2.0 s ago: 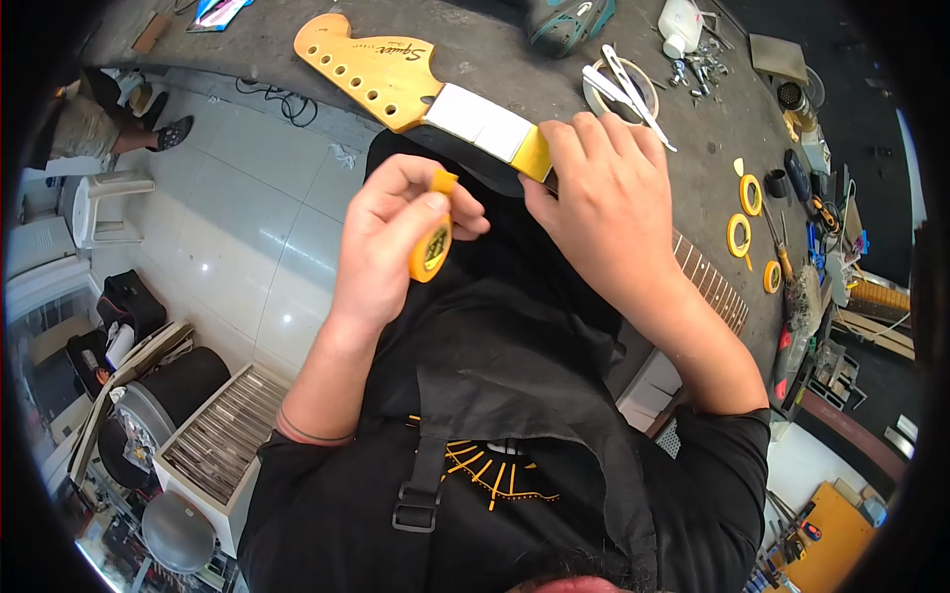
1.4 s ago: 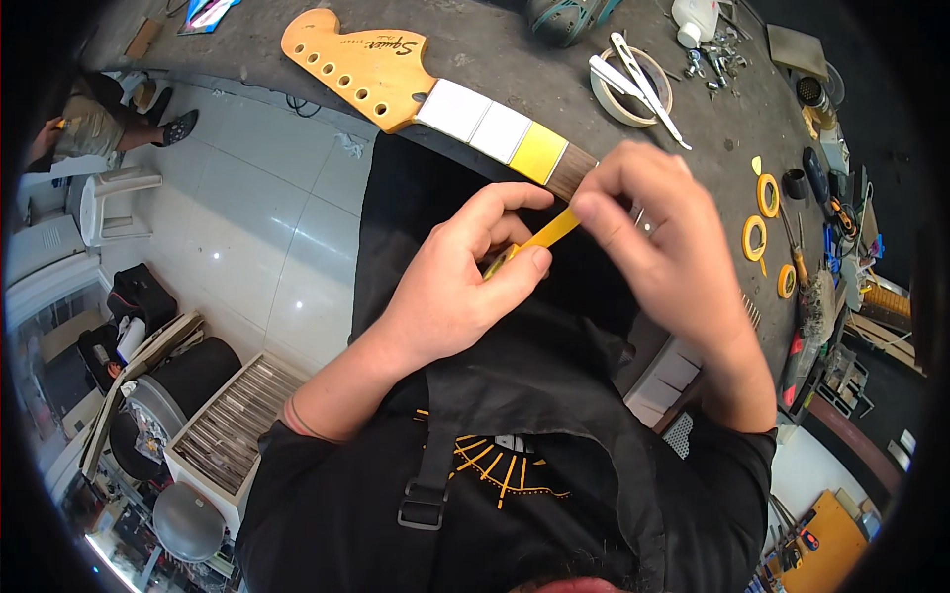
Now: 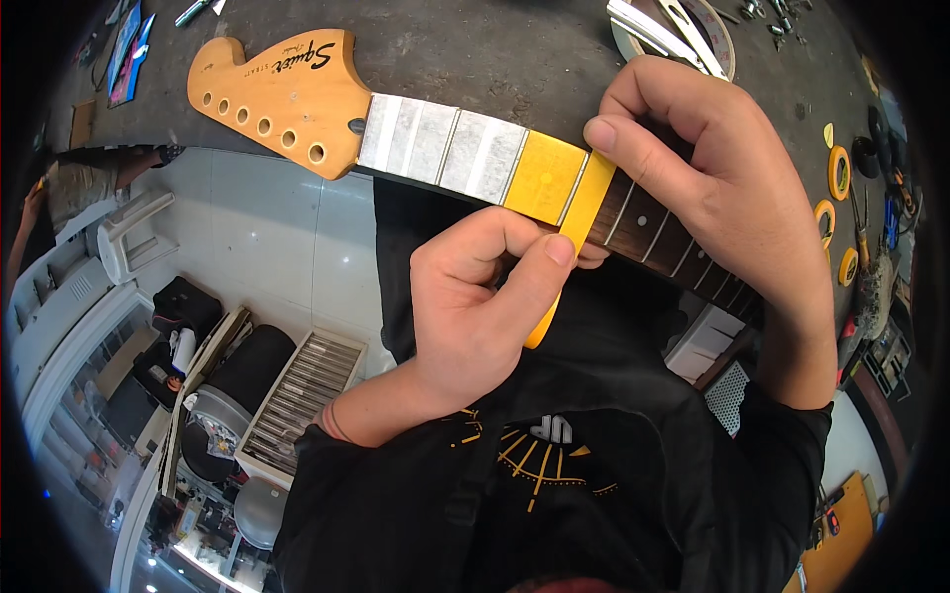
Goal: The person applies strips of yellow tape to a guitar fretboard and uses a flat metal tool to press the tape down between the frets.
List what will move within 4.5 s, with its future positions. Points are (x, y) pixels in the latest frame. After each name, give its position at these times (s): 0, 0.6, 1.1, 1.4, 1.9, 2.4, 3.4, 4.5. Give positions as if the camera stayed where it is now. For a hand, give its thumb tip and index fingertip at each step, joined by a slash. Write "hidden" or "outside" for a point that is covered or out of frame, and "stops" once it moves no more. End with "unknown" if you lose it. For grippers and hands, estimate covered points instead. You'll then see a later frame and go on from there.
yellow masking tape roll: (540, 317) (539, 319) (540, 319) (538, 319) (536, 309) (537, 288) (539, 278) (545, 320)
metal folding straight razor: (668, 33) (668, 33) (668, 33) (668, 33) (668, 33) (668, 33) (702, 43) (695, 17)
left hand: (551, 242)/(560, 264) (557, 241)/(562, 263) (556, 240)/(559, 266) (553, 238)/(557, 266) (549, 227)/(560, 239) (562, 206)/(571, 207) (546, 221)/(549, 223) (565, 257)/(563, 255)
right hand: (596, 130)/(633, 142) (594, 132)/(630, 140) (593, 127)/(629, 138) (588, 128)/(623, 139) (592, 135)/(614, 125) (590, 147)/(612, 141) (709, 85)/(724, 85) (716, 40)/(711, 39)

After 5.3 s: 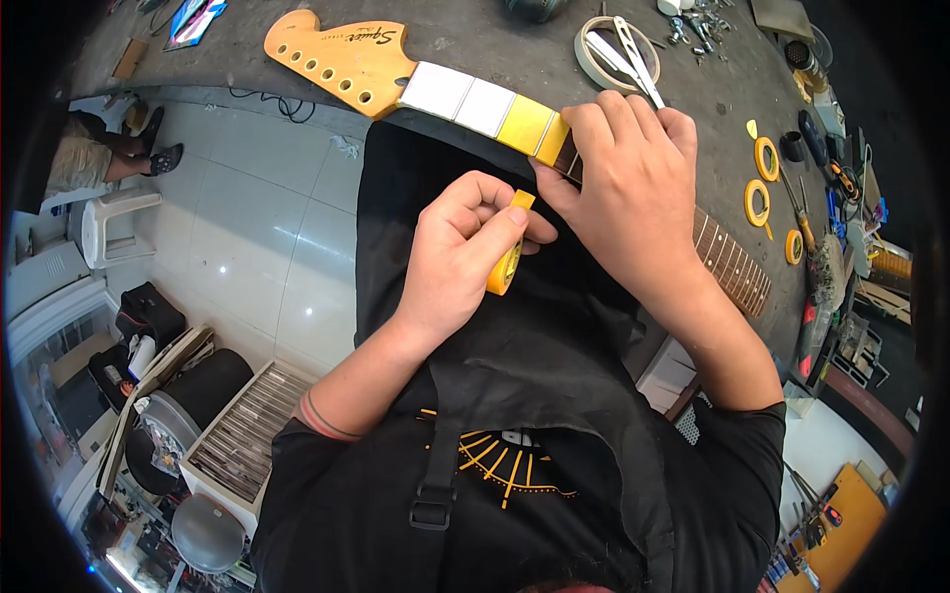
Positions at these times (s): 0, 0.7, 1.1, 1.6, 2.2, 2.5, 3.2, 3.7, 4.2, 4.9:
yellow masking tape roll: (505, 267) (537, 255) (525, 255) (529, 254) (528, 257) (528, 258) (521, 268) stops
left hand: (518, 203)/(522, 208) (556, 223)/(552, 215) (541, 199)/(545, 205) (547, 199)/(541, 214) (546, 199)/(543, 213) (542, 199)/(543, 212) (545, 198)/(543, 210) (552, 189)/(550, 193) (555, 185)/(550, 192) (549, 199)/(545, 201)
right hand: (555, 166)/(576, 127) (592, 146)/(607, 145) (582, 117)/(588, 121) (582, 123)/(587, 126) (579, 122)/(587, 125) (579, 122)/(587, 125) (577, 127)/(586, 127) (579, 135)/(591, 132) (610, 152)/(602, 137) (647, 82)/(645, 68)

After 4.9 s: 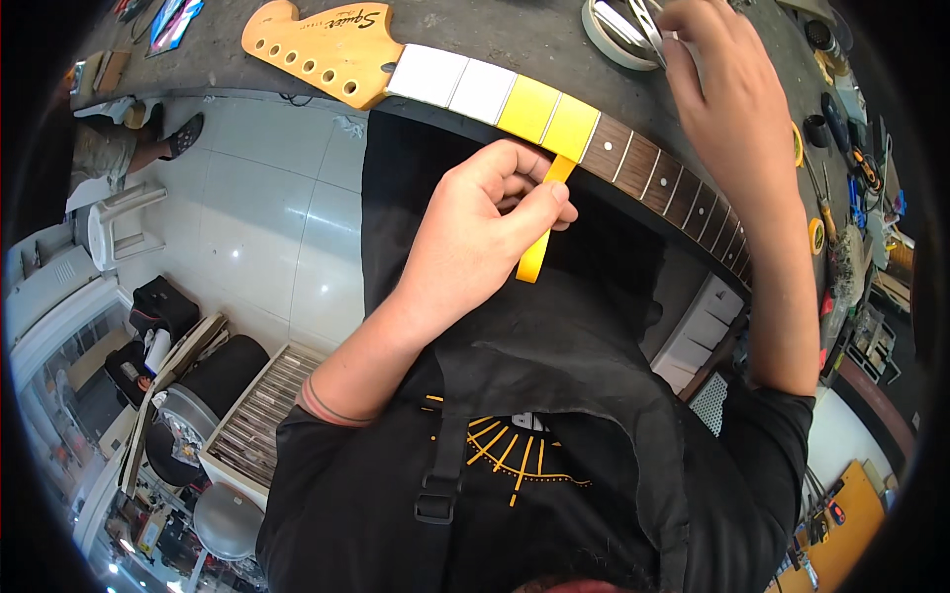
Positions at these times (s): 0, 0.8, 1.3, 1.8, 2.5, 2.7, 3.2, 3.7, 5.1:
yellow masking tape roll: (533, 255) (526, 258) (529, 274) (529, 284) (518, 284) (517, 281) (534, 273) (554, 265) (557, 260)
metal folding straight razor: (647, 30) (632, 161) (581, 166) (655, 33) (635, 35) stops
left hand: (559, 184)/(556, 184) (552, 194)/(548, 192) (549, 205)/(543, 204) (562, 218)/(556, 223) (552, 219)/(546, 224) (547, 215)/(544, 219) (564, 227)/(557, 218) (584, 204)/(578, 205) (575, 185)/(575, 208)
right hand: (665, 55)/(662, 40) (647, 202)/(639, 138) (614, 206)/(593, 156) (650, 53)/(653, 34) (582, 151)/(599, 113) (582, 146)/(599, 118) (603, 234)/(610, 205) (618, 116)/(630, 122) unknown

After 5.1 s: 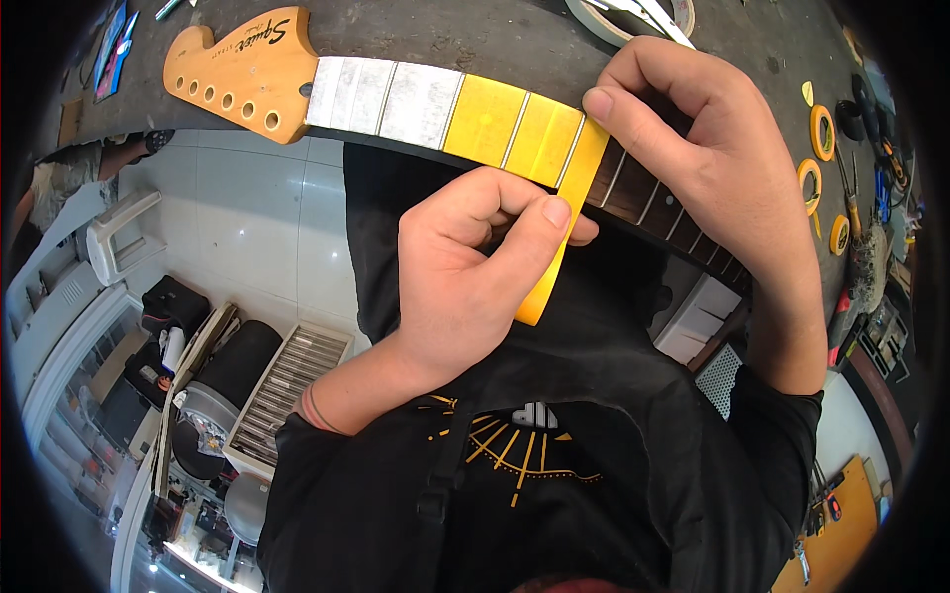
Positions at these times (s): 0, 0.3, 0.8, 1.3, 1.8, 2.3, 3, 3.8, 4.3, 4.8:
yellow masking tape roll: (536, 292) (535, 293) (535, 294) (530, 292) (537, 273) (543, 253) (536, 248) (540, 246) (535, 260) hidden
metal folding straight razor: (647, 13) (647, 13) (647, 13) (647, 13) (647, 13) (647, 13) (647, 13) outside (635, 206) (599, 206)
left hand: (557, 202)/(560, 224) (557, 201)/(560, 224) (553, 203)/(557, 226) (552, 201)/(556, 224) (553, 186)/(559, 207) (564, 177)/(567, 192) (557, 169)/(559, 188) (548, 189)/(553, 178) (564, 207)/(558, 191) (558, 211)/(551, 214)

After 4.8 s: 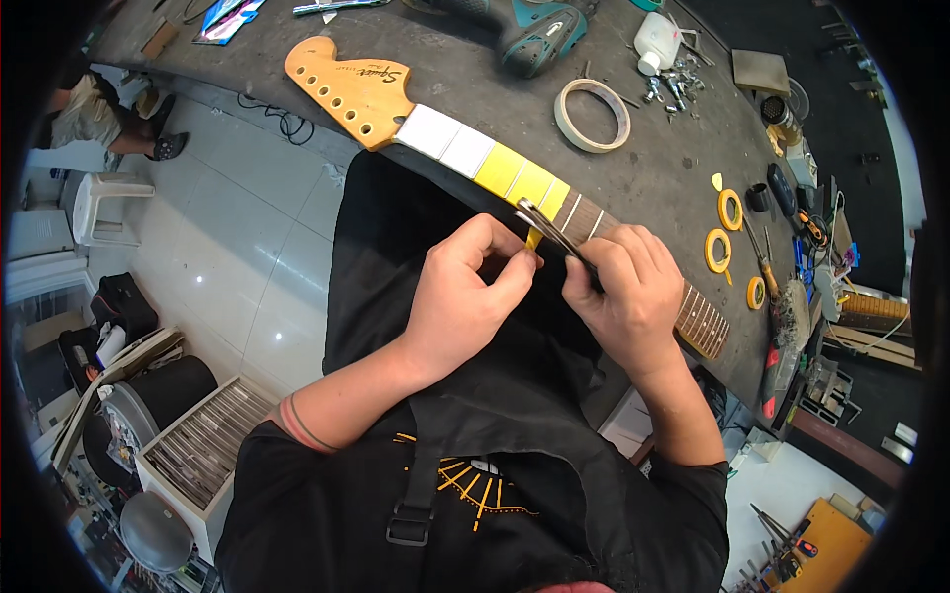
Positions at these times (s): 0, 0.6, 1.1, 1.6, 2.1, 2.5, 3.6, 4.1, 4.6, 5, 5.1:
metal folding straight razor: (558, 236) (604, 116) (591, 127) stops
left hand: (527, 254)/(521, 257) (525, 274)/(519, 278) (509, 266)/(505, 271) (505, 265)/(501, 269) (536, 290)/(535, 282) (531, 240)/(533, 248) (533, 266)/(529, 267) (537, 267)/(530, 267) (533, 262)/(529, 266) stops
right hand: (571, 257)/(590, 252) (624, 127)/(625, 154) (551, 219)/(572, 179) (554, 230)/(565, 181) (564, 282)/(574, 275) (580, 185)/(590, 187) (579, 196)/(583, 193) stops

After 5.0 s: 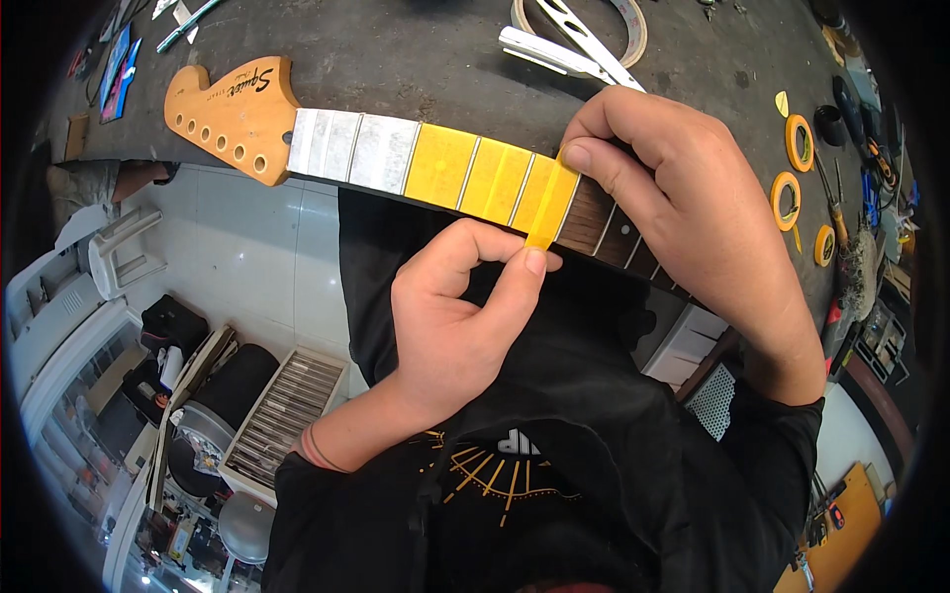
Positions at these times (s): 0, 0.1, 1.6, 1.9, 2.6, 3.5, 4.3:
yellow masking tape roll: hidden hidden (512, 305) (511, 306) (517, 310) (498, 357) (312, 214)
metal folding straight razor: (579, 47) (579, 47) (579, 47) (579, 33) (631, 218) (691, 86) (586, 3)
left hand: (531, 253)/(532, 260) (532, 251)/(534, 255) (542, 225)/(543, 218) (539, 231)/(534, 221) (537, 235)/(530, 236) (513, 285)/(509, 284) (275, 152)/(298, 146)
right hand: (579, 150)/(592, 143) (579, 149)/(593, 142) (622, 222)/(567, 182) (617, 64)/(640, 32) (654, 258)/(653, 233) (719, 164)/(717, 96) (644, 74)/(650, 5)

